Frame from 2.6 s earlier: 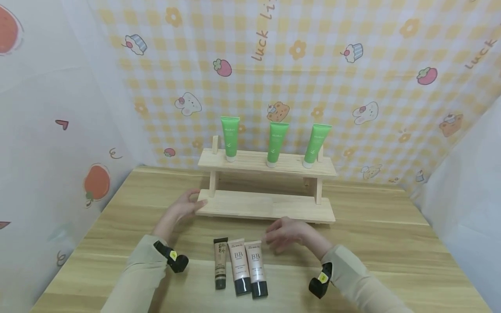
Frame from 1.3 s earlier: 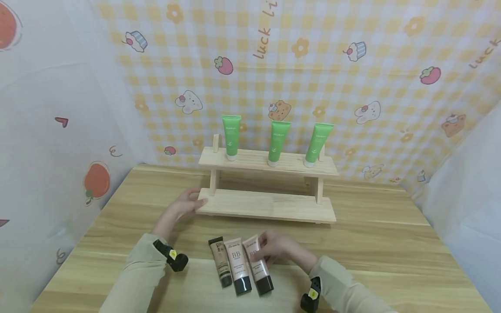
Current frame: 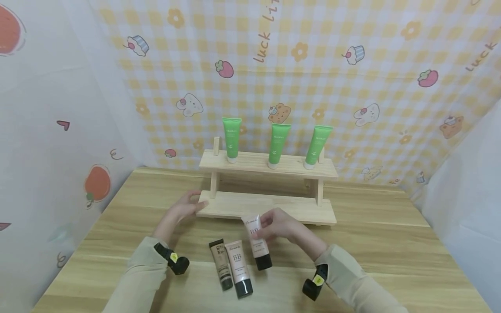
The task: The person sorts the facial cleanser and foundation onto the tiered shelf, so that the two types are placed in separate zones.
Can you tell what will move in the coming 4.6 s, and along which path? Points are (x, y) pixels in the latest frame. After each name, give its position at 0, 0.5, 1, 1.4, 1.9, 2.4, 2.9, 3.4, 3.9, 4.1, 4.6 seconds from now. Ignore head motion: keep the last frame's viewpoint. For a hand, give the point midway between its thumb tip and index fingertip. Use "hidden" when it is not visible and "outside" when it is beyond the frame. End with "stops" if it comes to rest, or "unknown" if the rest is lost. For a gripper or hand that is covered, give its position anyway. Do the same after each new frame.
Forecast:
pink BB cream tube with black cap: (258, 242) (249, 221) (243, 203) (240, 194) (234, 188) (230, 188) (230, 190) stops
right hand: (251, 236) (244, 215) (239, 199) (235, 191) (230, 182) (226, 182) (225, 185) (225, 187) (227, 190) (230, 191) (234, 204)

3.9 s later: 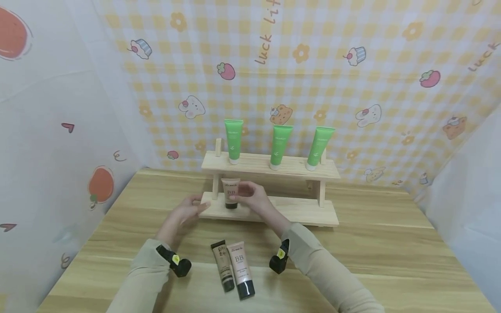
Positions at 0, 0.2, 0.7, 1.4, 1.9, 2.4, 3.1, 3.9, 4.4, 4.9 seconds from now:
pink BB cream tube with black cap: (241, 270) (241, 270) (241, 270) (241, 270) (241, 269) (241, 268) (243, 263) (253, 247) (261, 235) (266, 222)
right hand: (229, 191) (232, 192) (236, 205) (236, 234) (240, 251) (235, 264) (236, 258) (247, 244) (255, 231) (261, 217)

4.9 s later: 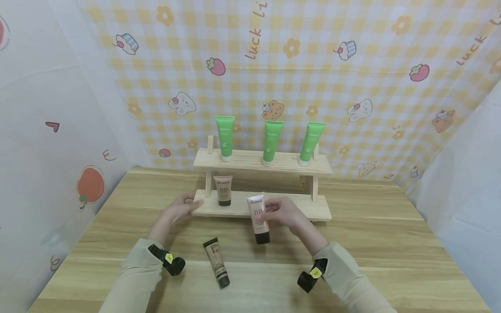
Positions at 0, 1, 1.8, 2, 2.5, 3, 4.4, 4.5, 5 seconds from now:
pink BB cream tube with black cap: (259, 219) (267, 195) (268, 191) stops
right hand: (254, 214) (263, 192) (264, 188) (265, 189) (269, 189) (269, 204) (212, 249) (209, 253) (209, 260)

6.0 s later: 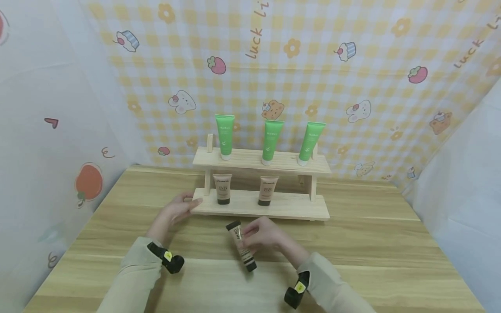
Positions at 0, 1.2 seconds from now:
slim tan foundation tube with black ends: (241, 246) (287, 215)
right hand: (237, 243) (286, 210)

